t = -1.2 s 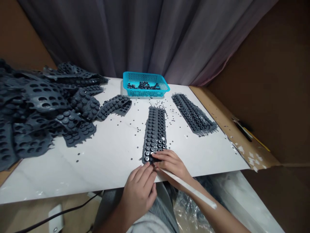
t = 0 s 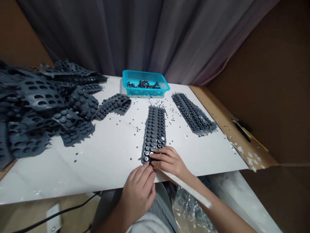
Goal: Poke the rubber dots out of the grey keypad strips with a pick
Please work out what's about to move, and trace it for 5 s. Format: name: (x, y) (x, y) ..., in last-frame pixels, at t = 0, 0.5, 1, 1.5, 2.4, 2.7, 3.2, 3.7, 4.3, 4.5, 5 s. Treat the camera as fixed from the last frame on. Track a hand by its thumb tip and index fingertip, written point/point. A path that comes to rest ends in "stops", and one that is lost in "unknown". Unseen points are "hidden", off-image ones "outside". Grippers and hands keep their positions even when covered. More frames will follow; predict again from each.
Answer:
long thin white pick: (183, 186) (183, 197) (189, 179) (187, 181) (183, 197) (180, 198) (202, 167) (186, 174) (185, 177) (184, 176) (175, 191)
right hand: (155, 165)/(152, 164) (158, 164)/(154, 164) (161, 164)/(158, 163) (157, 169)/(154, 167) (156, 166)/(152, 165) (158, 163)/(153, 160) (173, 150)/(171, 150) (157, 165)/(154, 165) (158, 164)/(155, 164) (158, 161)/(154, 160) (157, 163)/(153, 161)

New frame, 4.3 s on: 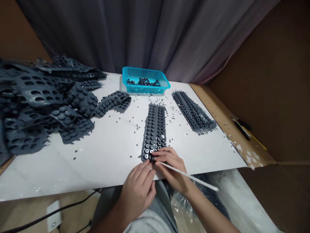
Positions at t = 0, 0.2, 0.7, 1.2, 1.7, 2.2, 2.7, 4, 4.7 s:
long thin white pick: (186, 175) (184, 173) (175, 188) (178, 181) (183, 170) (182, 169) (179, 167) (180, 152) (175, 157)
right hand: (158, 161)/(155, 161) (158, 159)/(154, 158) (157, 160)/(153, 159) (160, 152)/(155, 150) (157, 154)/(155, 153) (157, 154)/(155, 154) (162, 144)/(157, 143) (157, 143)/(155, 142) (157, 139)/(154, 140)

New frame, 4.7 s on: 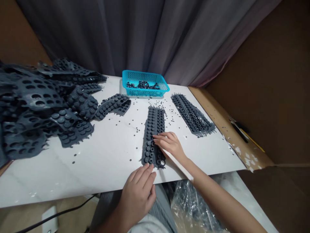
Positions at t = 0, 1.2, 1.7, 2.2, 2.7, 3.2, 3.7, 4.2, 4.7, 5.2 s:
long thin white pick: (174, 161) (174, 153) (177, 144) (173, 151) (178, 138) (175, 139) (178, 133) (175, 136) (173, 134) (174, 131)
right hand: (157, 143)/(154, 143) (157, 138)/(154, 138) (157, 137)/(155, 136) (156, 136)/(154, 137) (160, 130)/(158, 129) (157, 133)/(155, 132) (160, 125)/(157, 125) (157, 130)/(155, 129) (159, 122)/(157, 122) (157, 126)/(155, 126)

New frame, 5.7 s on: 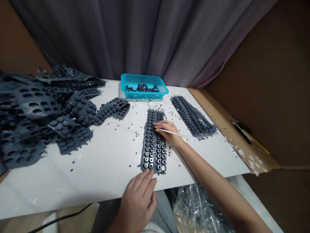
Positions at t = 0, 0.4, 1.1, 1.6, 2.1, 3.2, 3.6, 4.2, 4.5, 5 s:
long thin white pick: (174, 133) (175, 131) (180, 125) (174, 129) (170, 129) (172, 127) (178, 117) (172, 120) (169, 119) (172, 117)
right hand: (157, 130)/(155, 129) (157, 129)/(155, 129) (163, 120)/(160, 120) (157, 126)/(155, 125) (157, 119)/(154, 120) (156, 122)/(154, 122) (160, 114)/(158, 114) (156, 118)/(154, 119) (157, 112)/(154, 113) (155, 116)/(154, 116)

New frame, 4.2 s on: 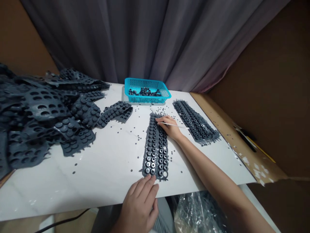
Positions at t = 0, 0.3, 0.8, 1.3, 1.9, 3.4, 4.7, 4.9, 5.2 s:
long thin white pick: (174, 125) (171, 123) (174, 122) (169, 128) (174, 122) (174, 117) (187, 133) (184, 179) (183, 196)
right hand: (158, 123)/(156, 123) (160, 117)/(157, 117) (158, 120)/(157, 120) (159, 118)/(157, 118) (158, 120)/(157, 120) (158, 117)/(157, 117) (163, 129)/(161, 129) (156, 168)/(152, 167) (154, 181)/(150, 178)

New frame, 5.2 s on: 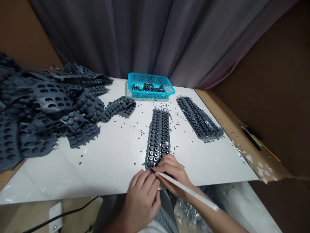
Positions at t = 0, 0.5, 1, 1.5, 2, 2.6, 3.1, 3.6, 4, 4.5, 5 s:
long thin white pick: (185, 189) (185, 192) (190, 186) (185, 179) (188, 171) (184, 169) (185, 170) (184, 159) (181, 169) (177, 176) (183, 156)
right hand: (157, 174)/(153, 171) (156, 174)/(152, 172) (160, 164)/(156, 164) (157, 167)/(154, 165) (161, 151)/(157, 150) (157, 159)/(154, 159) (162, 150)/(157, 148) (159, 153)/(157, 153) (157, 155)/(154, 153) (156, 152)/(153, 154) (161, 146)/(158, 145)

